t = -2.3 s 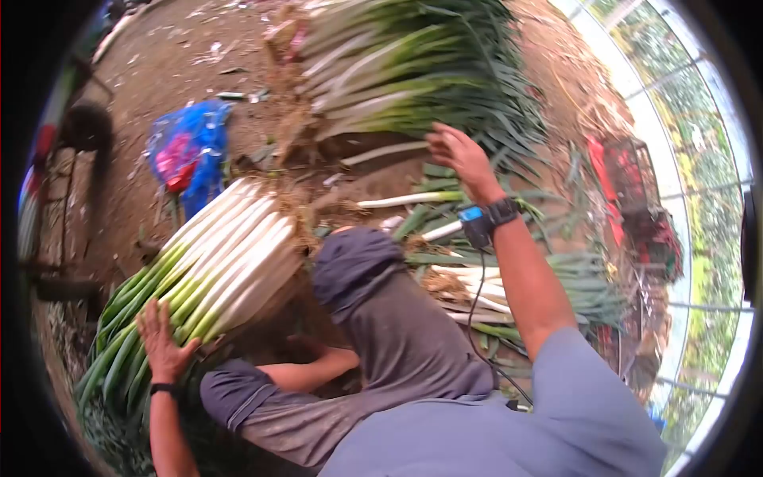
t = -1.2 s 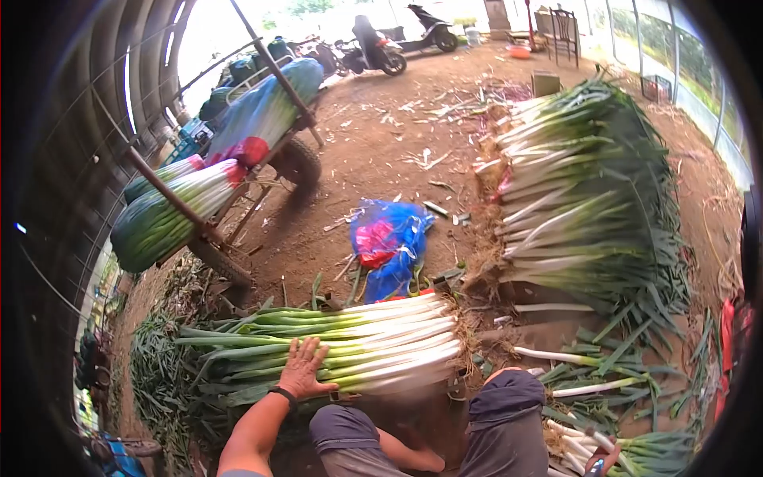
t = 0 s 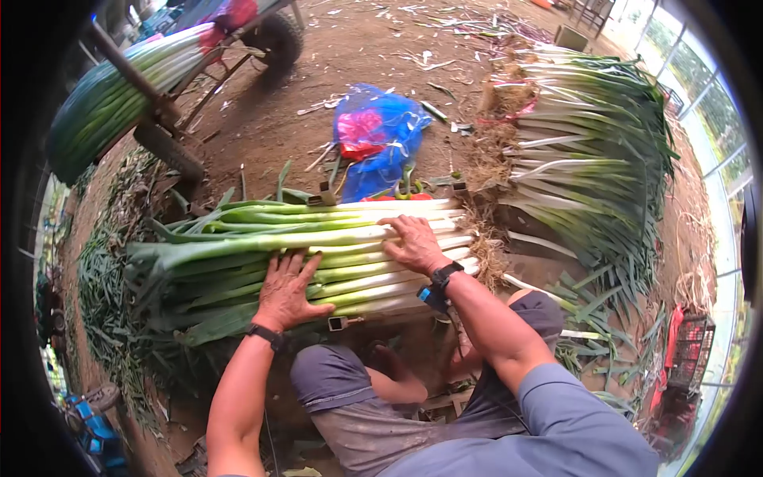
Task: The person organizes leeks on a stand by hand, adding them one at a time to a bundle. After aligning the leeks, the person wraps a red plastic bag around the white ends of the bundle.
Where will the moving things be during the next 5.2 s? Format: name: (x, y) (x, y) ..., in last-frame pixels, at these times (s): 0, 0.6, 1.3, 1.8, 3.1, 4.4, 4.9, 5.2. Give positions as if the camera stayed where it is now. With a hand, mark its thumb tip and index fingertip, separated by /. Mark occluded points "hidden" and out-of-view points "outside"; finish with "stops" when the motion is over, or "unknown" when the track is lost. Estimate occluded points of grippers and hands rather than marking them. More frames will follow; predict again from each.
long leek with leafy top: (324, 238) (297, 237) (334, 240) (353, 239) hidden hidden hidden hidden
leek with a bent leaf: hidden hidden hidden hidden (536, 423) (512, 97) (302, 204) (309, 195)
left hand: (331, 310)/(317, 254) (331, 302)/(319, 257) (332, 281)/(306, 233) (330, 288)/(308, 235) (301, 267)/(293, 225) (336, 281)/(309, 233) stops
right hand: (389, 243)/(382, 225) (398, 237)/(396, 227) (404, 247)/(399, 231) (413, 261)/(417, 236) (547, 414)/(535, 415) (420, 170)/(418, 161) (380, 233)/(385, 215) (403, 207)/(409, 191)

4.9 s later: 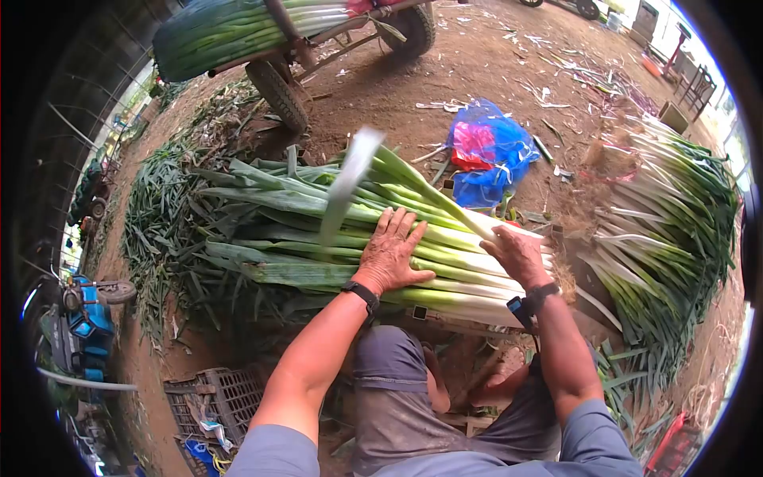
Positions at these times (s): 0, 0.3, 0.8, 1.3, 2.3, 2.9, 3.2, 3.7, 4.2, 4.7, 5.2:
leek with a bent leaf: (427, 192) (439, 186) (546, 103) (490, 58) (395, 199) (433, 212) (430, 216) (414, 205) (414, 205) hidden hidden
left hand: (431, 274)/(422, 221) (430, 273)/(422, 221) (430, 275)/(423, 223) (432, 274)/(424, 223) (432, 273)/(425, 224) (427, 274)/(424, 227) (433, 228)/(424, 199) (416, 197)/(392, 202) (333, 167)/(312, 177) (248, 135)/(233, 132) (427, 253)/(416, 205)
right hand: (485, 245)/(494, 230) (514, 229)/(522, 217) (646, 94)/(643, 81) (568, 8)/outside (463, 227)/(462, 208) (485, 241)/(484, 232) (485, 245)/(483, 232) (491, 247)/(489, 237) (490, 248)/(488, 238) (490, 247)/(489, 238) (485, 249)/(490, 234)

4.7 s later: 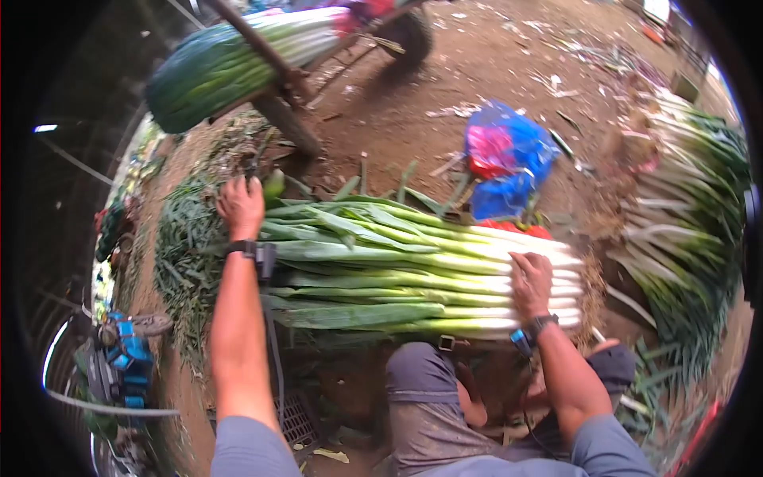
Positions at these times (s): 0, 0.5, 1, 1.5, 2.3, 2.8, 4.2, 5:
left hand: (257, 180)/(242, 178) (450, 282)/(434, 232) (447, 286)/(434, 233) (450, 285)/(437, 233) (447, 283)/(439, 231) (451, 285)/(437, 235) (452, 289)/(439, 240) (439, 280)/(432, 236)
right hand: (515, 265)/(512, 256) (509, 268)/(514, 250) (527, 266)/(546, 244) (535, 268)/(543, 248) (567, 254)/(565, 250) (561, 277)/(560, 262) (537, 270)/(545, 258) (616, 273)/(607, 260)

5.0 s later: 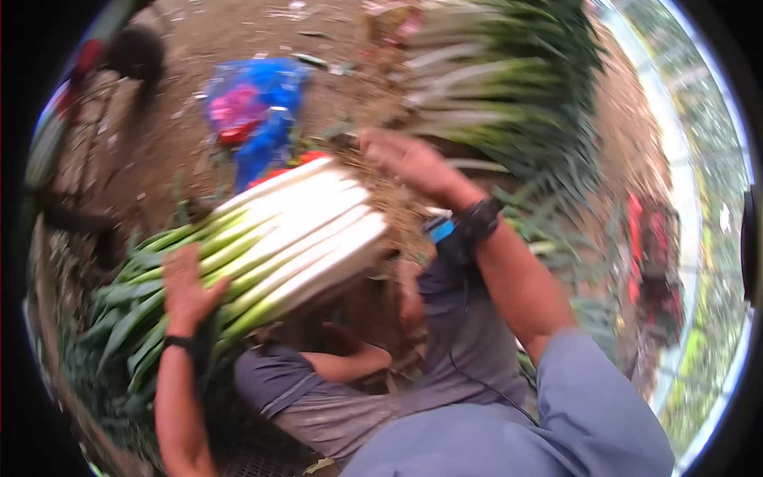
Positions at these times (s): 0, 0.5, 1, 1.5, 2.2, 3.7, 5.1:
leek with bushy roots: hidden (538, 322) (541, 308) (627, 193) (184, 263) (185, 250) (185, 243)
left hand: (222, 280)/(192, 244) (199, 276)/(182, 241) (196, 276)/(176, 242) (227, 277)/(189, 241) (231, 280)/(194, 243) (226, 263)/(195, 226) (199, 237)/(179, 225)
right hand: (373, 156)/(363, 147) (519, 314)/(513, 315) (534, 297)/(529, 295) (662, 180)/(662, 187) (251, 229)/(240, 213) (287, 195)/(279, 171) (292, 214)/(293, 184)

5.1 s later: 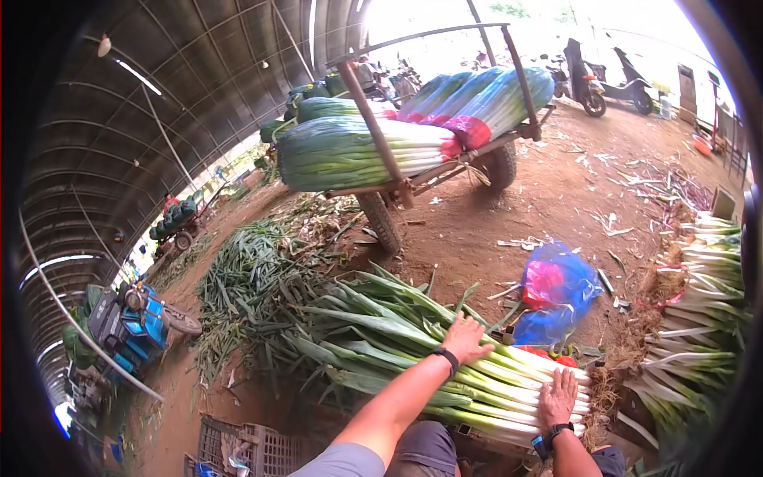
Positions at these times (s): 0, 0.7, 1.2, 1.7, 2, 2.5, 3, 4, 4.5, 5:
metal rack end bracket: hidden (593, 364) (593, 364) (593, 364) (593, 364) (593, 364) (593, 364) (593, 364) (569, 424) (566, 431)
left hand: (492, 348)/(481, 327) (487, 362)/(485, 332) (464, 410)/(479, 374) (463, 419)/(482, 376) (464, 421)/(481, 380) (460, 426)/(478, 390) (536, 395)/(546, 363) (531, 405)/(542, 366) stops
right hand: (545, 387)/(558, 370) (544, 385)/(558, 367) (546, 380)/(559, 363) (547, 386)/(561, 370) (546, 390)/(562, 372) (542, 396)/(560, 374) (543, 394)/(557, 375) (552, 388)/(562, 370) (593, 432)/(579, 439) (595, 435)/(580, 439)

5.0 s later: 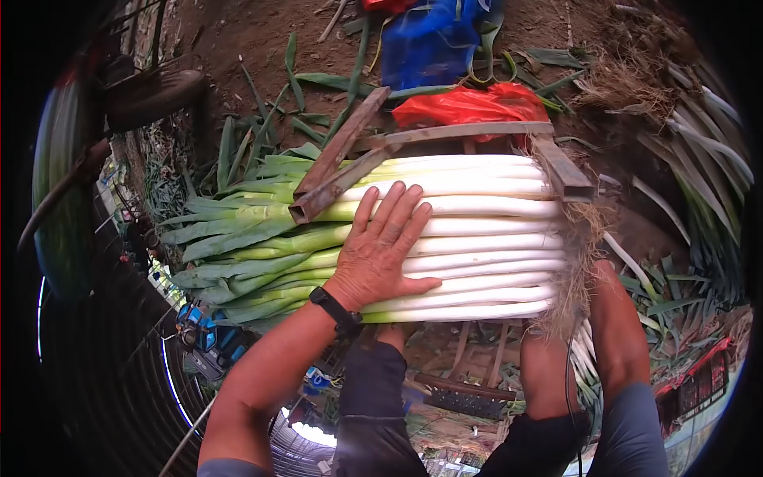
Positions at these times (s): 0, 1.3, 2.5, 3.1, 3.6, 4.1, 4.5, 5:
red plastic bag: (470, 109) (470, 109) (483, 63) (117, 455) (137, 421) hidden hidden hidden
left hand: (435, 281)/(427, 203) (432, 278)/(425, 201) (430, 281)/(421, 206) (179, 333)/(323, 285) (157, 452)/(156, 459) outside unknown

